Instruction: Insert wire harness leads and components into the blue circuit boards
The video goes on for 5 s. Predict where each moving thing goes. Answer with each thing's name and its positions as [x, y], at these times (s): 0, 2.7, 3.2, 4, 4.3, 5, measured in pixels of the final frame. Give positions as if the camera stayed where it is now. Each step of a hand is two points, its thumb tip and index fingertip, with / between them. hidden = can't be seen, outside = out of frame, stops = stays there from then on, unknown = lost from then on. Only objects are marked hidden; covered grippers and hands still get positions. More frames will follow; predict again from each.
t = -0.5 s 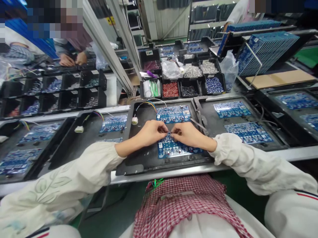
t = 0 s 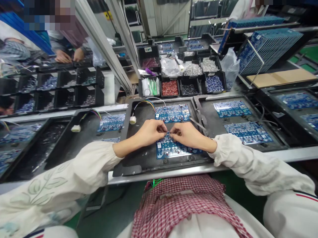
black tray with two blue circuit boards: [164, 136] [78, 147] [78, 149] [85, 141] stops
right hand: [171, 135]/[171, 135] [101, 185]/[108, 182] [125, 177]/[130, 164] [206, 136]/[207, 136] [207, 137]/[206, 135] [163, 112]/[163, 114]

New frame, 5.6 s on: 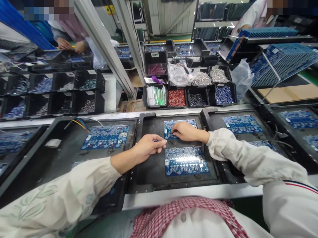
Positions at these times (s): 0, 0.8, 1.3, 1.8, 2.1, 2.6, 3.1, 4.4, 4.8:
handful of small electronic components: [161, 141] [168, 143] [168, 142] [176, 144] [175, 147] [172, 157] [165, 172] [173, 166] [172, 170]
left hand: [169, 141]/[164, 144] [172, 142]/[173, 145] [174, 143]/[172, 145] [178, 144]/[180, 148] [177, 149]/[178, 149] [179, 156]/[176, 161] [167, 171]/[168, 170] [178, 159]/[182, 168] [173, 171]/[178, 168]
right hand: [174, 134]/[172, 135] [175, 136]/[176, 136] [182, 134]/[182, 134] [182, 137]/[182, 137] [192, 132]/[193, 132] [185, 143]/[187, 140] [180, 169]/[177, 169] [174, 177]/[181, 168] [189, 167]/[193, 166]

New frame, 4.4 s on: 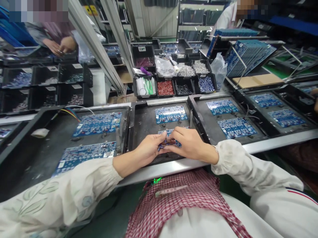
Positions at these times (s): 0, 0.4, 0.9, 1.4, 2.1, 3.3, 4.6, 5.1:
handful of small electronic components: [164, 139] [164, 145] [167, 145] [168, 146] hidden hidden hidden hidden
left hand: [168, 133]/[172, 140] [165, 146]/[169, 143] [172, 149]/[172, 147] [170, 147]/[174, 150] [185, 117]/[191, 119] [165, 57]/[167, 59] [167, 109]/[169, 108] [171, 107]/[170, 109]
right hand: [166, 146]/[172, 141] [179, 143]/[183, 143] [178, 144]/[182, 144] [187, 140]/[189, 140] [186, 143]/[189, 143] [184, 101]/[182, 103] [179, 108]/[178, 108] [171, 107]/[172, 107]

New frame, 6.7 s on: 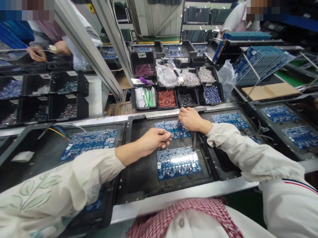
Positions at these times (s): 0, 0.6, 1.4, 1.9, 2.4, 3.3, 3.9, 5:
multicolored wire harness with white connector: hidden hidden hidden hidden [171, 44] [157, 141] [130, 122] [131, 115]
left hand: [173, 134]/[173, 139] [174, 153]/[179, 155] [183, 155]/[181, 158] [164, 73]/[168, 74] [167, 40]/[169, 30] [165, 145]/[159, 140] [135, 122]/[129, 120] [136, 114]/[130, 114]
right hand: [182, 122]/[181, 121] [186, 147]/[188, 146] [187, 152]/[191, 149] [184, 151]/[188, 151] [187, 148]/[191, 148] [187, 149]/[190, 150] [165, 127]/[167, 130] [165, 121]/[166, 122]

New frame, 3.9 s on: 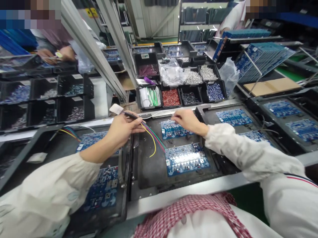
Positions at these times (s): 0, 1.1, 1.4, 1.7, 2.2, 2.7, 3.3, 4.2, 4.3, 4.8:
multicolored wire harness with white connector: [139, 120] [139, 114] [139, 114] [139, 113] [141, 114] stops
left hand: [144, 120]/[138, 119] [144, 113]/[138, 113] [144, 113]/[138, 112] [145, 111]/[139, 111] [146, 112]/[140, 111] [145, 114]/[140, 112] [145, 112]/[143, 111] stops
right hand: [172, 125]/[173, 127] [170, 120]/[171, 121] [170, 120]/[171, 121] [163, 129]/[166, 131] [160, 122]/[161, 123] [160, 122]/[161, 123] [159, 126]/[161, 127] [160, 130]/[164, 132] [159, 133]/[163, 135] [160, 125]/[162, 126]

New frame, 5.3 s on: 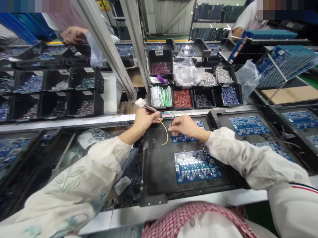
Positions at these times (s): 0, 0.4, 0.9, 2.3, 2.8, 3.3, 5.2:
black tray with two blue circuit boards: [261, 140] [261, 140] [261, 140] [261, 140] [261, 140] [261, 140] [242, 147]
left hand: [160, 113]/[157, 112] [162, 116]/[159, 115] [162, 114]/[158, 114] [164, 118]/[162, 118] [163, 118]/[162, 118] [162, 117]/[162, 118] [164, 59]/[165, 56]
right hand: [169, 129]/[170, 131] [170, 124]/[170, 124] [170, 134]/[173, 135] [173, 125]/[170, 123] [172, 124]/[168, 122] [171, 124]/[168, 122] [191, 167]/[188, 166]

